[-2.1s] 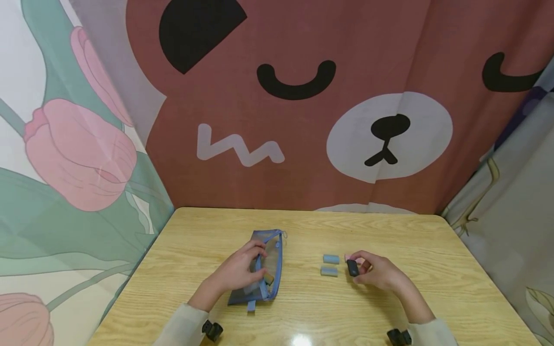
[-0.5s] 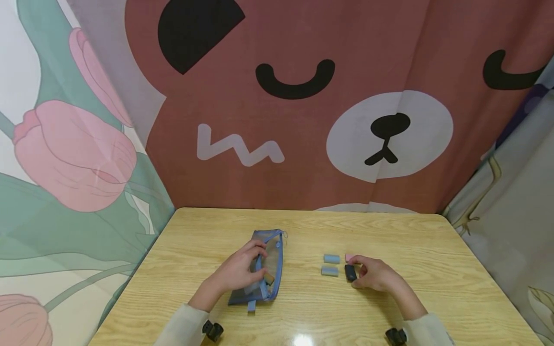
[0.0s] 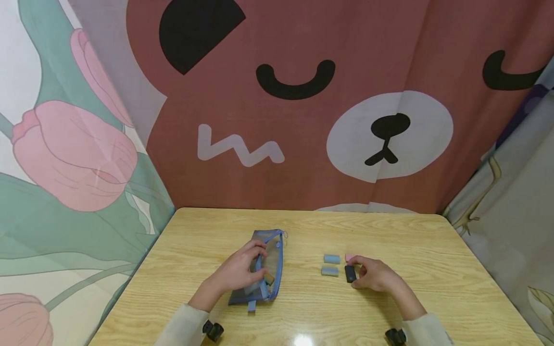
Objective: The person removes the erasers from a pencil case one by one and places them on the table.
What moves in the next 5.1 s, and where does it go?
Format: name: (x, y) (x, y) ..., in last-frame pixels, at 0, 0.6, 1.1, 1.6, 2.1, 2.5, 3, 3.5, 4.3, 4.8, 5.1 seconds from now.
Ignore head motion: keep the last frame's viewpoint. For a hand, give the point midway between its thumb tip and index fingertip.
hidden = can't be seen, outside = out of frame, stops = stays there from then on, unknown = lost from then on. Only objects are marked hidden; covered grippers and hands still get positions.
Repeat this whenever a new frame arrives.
left hand: (269, 265) (269, 265) (268, 265) (268, 265) (266, 264) (265, 263) (263, 264) (261, 264) stops
right hand: (353, 277) (353, 273) (351, 267) (339, 264) (325, 264) (316, 265) (304, 267) (295, 269) (280, 272) (271, 273) (268, 272)

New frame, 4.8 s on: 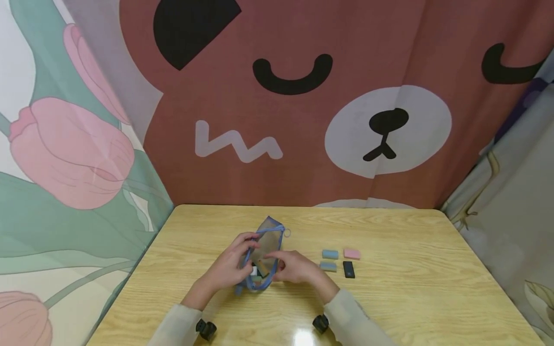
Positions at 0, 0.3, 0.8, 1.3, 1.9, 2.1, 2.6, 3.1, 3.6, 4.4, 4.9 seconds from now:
tan and olive eraser: (262, 268) (262, 267) (262, 268) (262, 268) (266, 267) (267, 266) (271, 263) (276, 261) (285, 261) (309, 260) (324, 261)
right hand: (270, 269) (266, 269) (264, 268) (265, 269) (268, 268) (269, 268) (273, 264) (279, 262) (288, 263) (312, 262) (328, 262)

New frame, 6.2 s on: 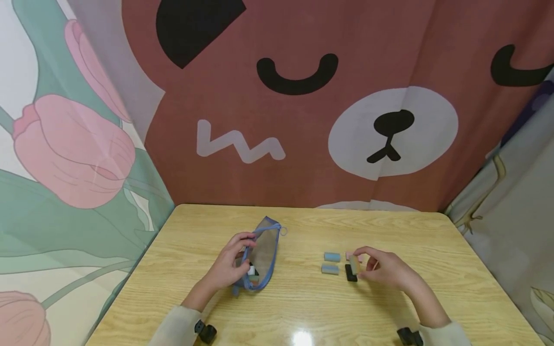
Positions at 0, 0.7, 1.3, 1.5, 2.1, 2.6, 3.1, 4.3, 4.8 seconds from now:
tan and olive eraser: (355, 265) (364, 269) (367, 274) stops
right hand: (358, 268) (366, 272) (371, 275) (370, 275) (371, 276) (372, 270) (362, 264) (327, 269) (319, 269)

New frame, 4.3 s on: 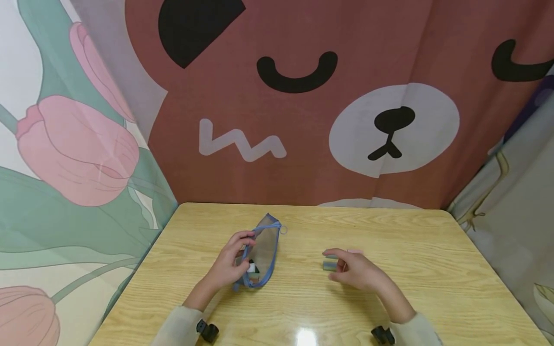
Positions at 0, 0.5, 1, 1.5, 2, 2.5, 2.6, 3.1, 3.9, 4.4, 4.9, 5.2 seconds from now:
right hand: (328, 266) (320, 266) (310, 266) (298, 266) (291, 266) (284, 269) (283, 269) (274, 274) (264, 281) (262, 281) stops

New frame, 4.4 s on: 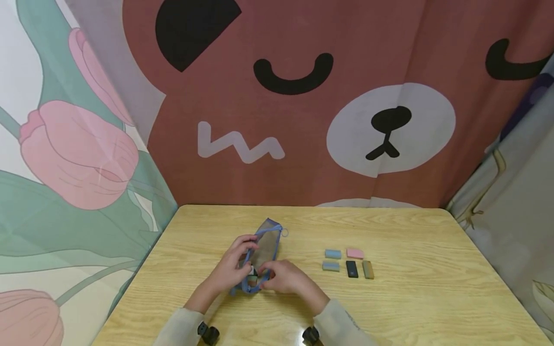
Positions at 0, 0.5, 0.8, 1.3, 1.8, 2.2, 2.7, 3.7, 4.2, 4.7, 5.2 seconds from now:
green and orange eraser: (253, 282) (253, 282) (253, 281) (253, 281) (253, 281) (254, 280) (255, 279) (259, 276) (264, 274) (270, 271) (278, 266)
right hand: (261, 282) (260, 283) (258, 284) (256, 285) (258, 284) (259, 283) (262, 282) (268, 279) (272, 278) (278, 274) (286, 269)

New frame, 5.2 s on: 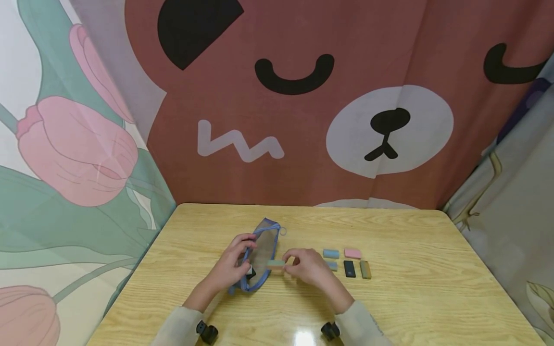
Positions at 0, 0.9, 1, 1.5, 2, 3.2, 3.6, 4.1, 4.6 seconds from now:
green and orange eraser: (276, 265) (290, 253) (292, 252) (295, 249) (299, 248) (306, 249) stops
right hand: (285, 268) (298, 256) (299, 256) (303, 252) (307, 251) (314, 252) (313, 251) (307, 245) (303, 248)

